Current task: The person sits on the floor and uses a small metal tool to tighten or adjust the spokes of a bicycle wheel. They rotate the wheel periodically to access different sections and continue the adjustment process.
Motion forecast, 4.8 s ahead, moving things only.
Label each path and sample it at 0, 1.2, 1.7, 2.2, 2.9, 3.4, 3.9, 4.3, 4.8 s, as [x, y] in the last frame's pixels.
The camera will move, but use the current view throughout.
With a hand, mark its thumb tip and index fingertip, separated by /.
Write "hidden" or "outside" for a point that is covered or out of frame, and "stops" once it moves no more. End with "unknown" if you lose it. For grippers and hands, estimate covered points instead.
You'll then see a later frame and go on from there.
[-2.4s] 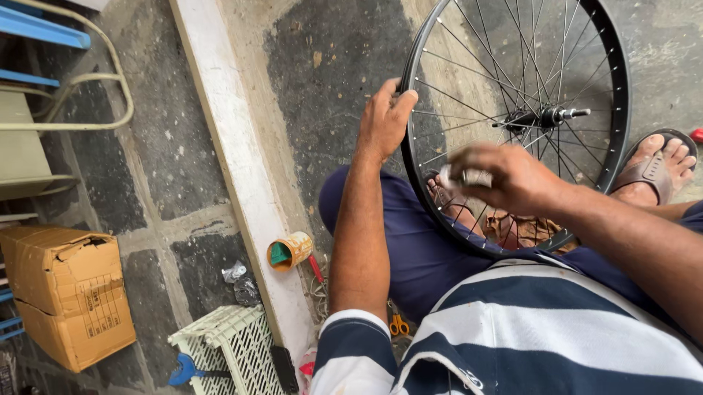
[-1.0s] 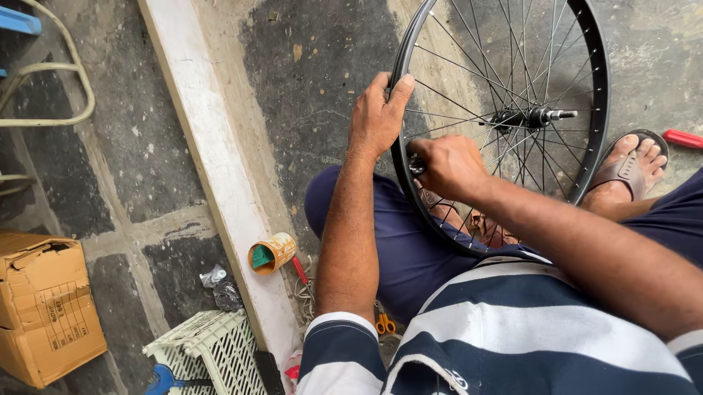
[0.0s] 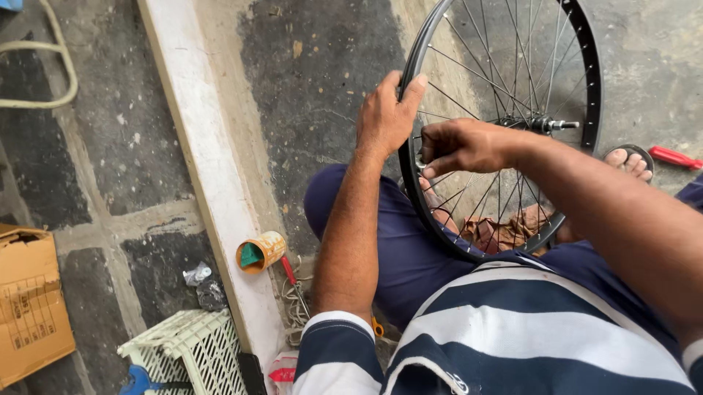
left hand: [420, 81]/[409, 98] [424, 79]/[410, 91] [421, 74]/[411, 91] [421, 71]/[411, 94] [421, 70]/[411, 93] [427, 69]/[415, 87] [428, 70]/[420, 86] [426, 72]/[417, 94] [425, 69]/[415, 87]
right hand: [426, 178]/[431, 164] [430, 187]/[424, 165] [430, 178]/[426, 161] [425, 181]/[430, 159] [423, 173]/[425, 156] [431, 170]/[415, 160] [426, 157]/[433, 151] [429, 179]/[422, 157] [433, 173]/[429, 154]

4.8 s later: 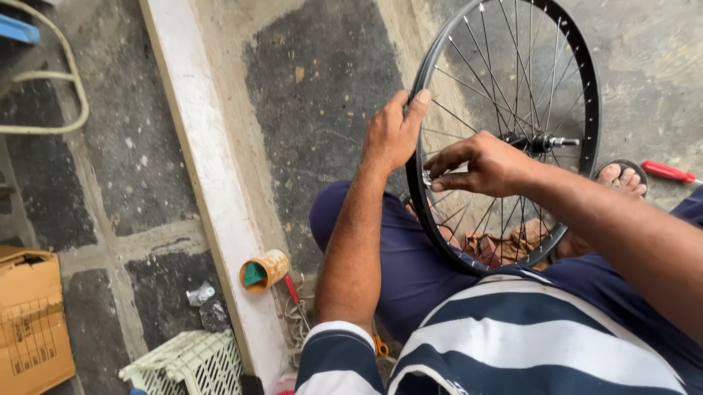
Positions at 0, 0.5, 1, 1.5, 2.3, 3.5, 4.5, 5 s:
left hand: [425, 95]/[416, 111] [428, 93]/[418, 109] [427, 95]/[420, 109] [433, 92]/[421, 89] [420, 100]/[409, 129] stops
right hand: [435, 191]/[431, 174] [427, 188]/[437, 176] [440, 202]/[431, 184] [430, 190]/[429, 188] [435, 188]/[429, 182] [433, 193]/[434, 188] [435, 196]/[435, 190] [429, 198]/[432, 179]

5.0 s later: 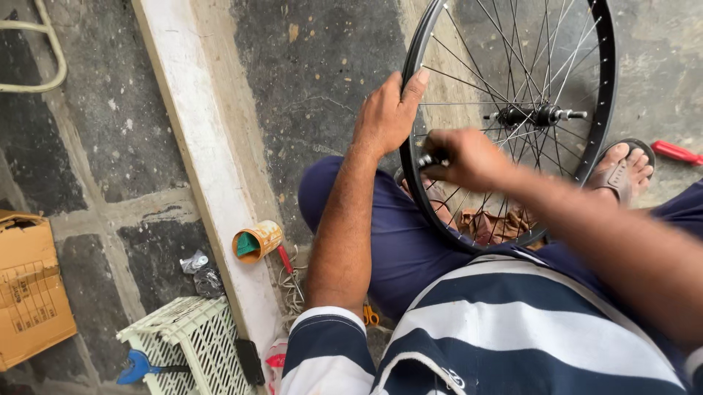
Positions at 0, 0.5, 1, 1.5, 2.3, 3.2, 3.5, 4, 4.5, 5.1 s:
black spoked bicycle wheel: [521, 114] [518, 120] [518, 117] [536, 114] [535, 115] [525, 112] [520, 113] [516, 115] stops
small metal spoke wrench: [429, 160] [428, 169] [419, 161] [435, 164] [432, 161] [425, 145] [423, 148] stops
left hand: [422, 74]/[410, 100] [425, 77]/[409, 94] [426, 68]/[409, 89] [428, 65]/[415, 92] [432, 56]/[425, 73] [404, 58]/[403, 94] [414, 59]/[403, 82] [417, 63]/[401, 86] [419, 64]/[408, 90] [424, 65]/[407, 91]
right hand: [425, 177]/[429, 157] [425, 178]/[421, 153] [416, 170]/[418, 154] [438, 180]/[431, 162] [437, 175]/[439, 158] [427, 144]/[423, 139] [421, 165]/[414, 135] [430, 165]/[427, 156] [422, 165]/[426, 144] [428, 167]/[434, 158]

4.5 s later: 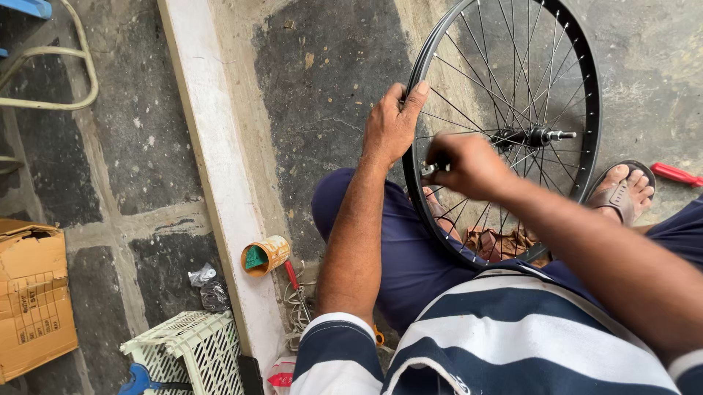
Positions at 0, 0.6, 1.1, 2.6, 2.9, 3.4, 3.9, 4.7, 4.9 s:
small metal spoke wrench: [432, 169] [427, 167] [434, 166] [435, 178] [435, 181] [439, 170] [443, 159] [432, 162] [433, 161]
left hand: [425, 86]/[414, 110] [429, 87]/[413, 111] [431, 85]/[417, 108] [438, 87]/[422, 108] [436, 86]/[421, 103] [434, 72]/[421, 80] [426, 118]/[413, 125] [428, 86]/[414, 113] [429, 84]/[415, 115]
right hand: [427, 180]/[430, 161] [432, 181]/[438, 173] [431, 180]/[432, 162] [431, 190]/[443, 170] [436, 173]/[432, 153] [425, 188]/[433, 172] [445, 170]/[449, 157] [433, 178]/[427, 156] [436, 168]/[439, 153]

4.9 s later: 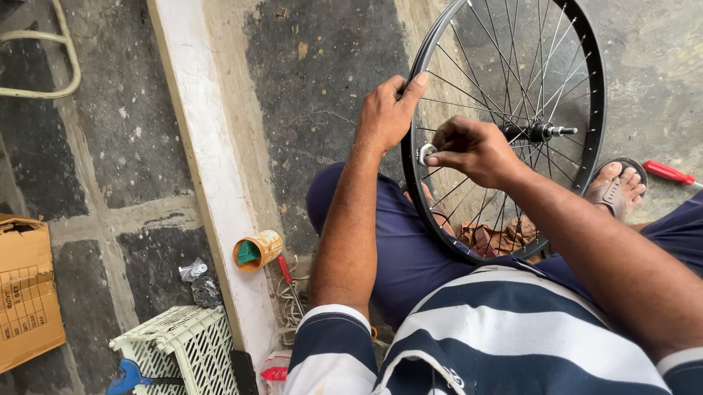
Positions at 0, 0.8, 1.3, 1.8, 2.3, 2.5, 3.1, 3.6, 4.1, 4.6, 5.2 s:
small metal spoke wrench: [427, 155] [426, 159] [428, 161] [428, 157] [427, 156] [435, 162] [429, 166] [431, 162] [436, 159] [432, 164] [431, 173]
left hand: [425, 77]/[410, 108] [425, 81]/[410, 112] [429, 81]/[408, 111] [427, 74]/[408, 107] [428, 74]/[409, 110] [434, 80]/[410, 107] [434, 82]/[414, 116] [437, 77]/[416, 109] [440, 79]/[417, 110] [436, 83]/[422, 110] [436, 85]/[417, 101]
right hand: [431, 162]/[434, 147] [429, 167]/[437, 159] [430, 171]/[422, 152] [422, 175]/[421, 149] [433, 165]/[420, 148] [427, 175]/[428, 154] [434, 180]/[428, 152] [435, 171]/[438, 158] [433, 175]/[431, 148] [432, 172]/[421, 149] [425, 184]/[435, 167]

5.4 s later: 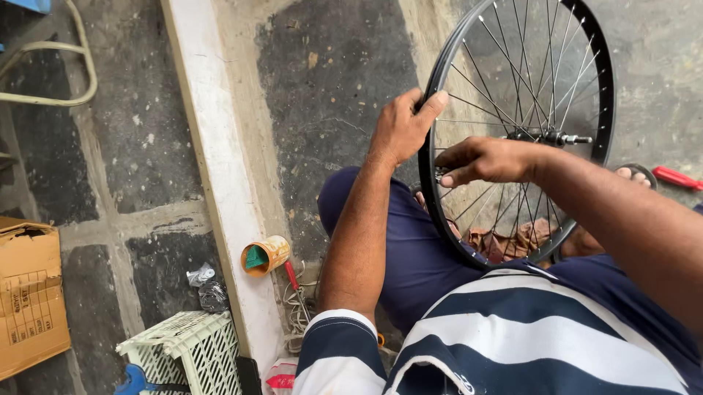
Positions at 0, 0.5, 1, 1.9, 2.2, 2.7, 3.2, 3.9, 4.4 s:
small metal spoke wrench: [440, 174] [431, 170] [440, 178] [444, 197] [454, 206] [451, 208] [450, 208] [452, 211] [433, 168]
left hand: [444, 96]/[425, 119] [433, 89]/[419, 106] [441, 87]/[424, 104] [445, 82]/[436, 79] [442, 98]/[428, 119] [444, 102]/[425, 117] [438, 102]/[424, 112] [435, 93]/[419, 120] [436, 93]/[420, 120]
right hand: [442, 187]/[435, 170] [443, 185]/[438, 166] [434, 185]/[433, 168] [438, 197]/[431, 184] [449, 203]/[445, 197] [454, 208]/[445, 201] [462, 207]/[441, 200] [461, 226]/[454, 209] [434, 167]/[433, 161]

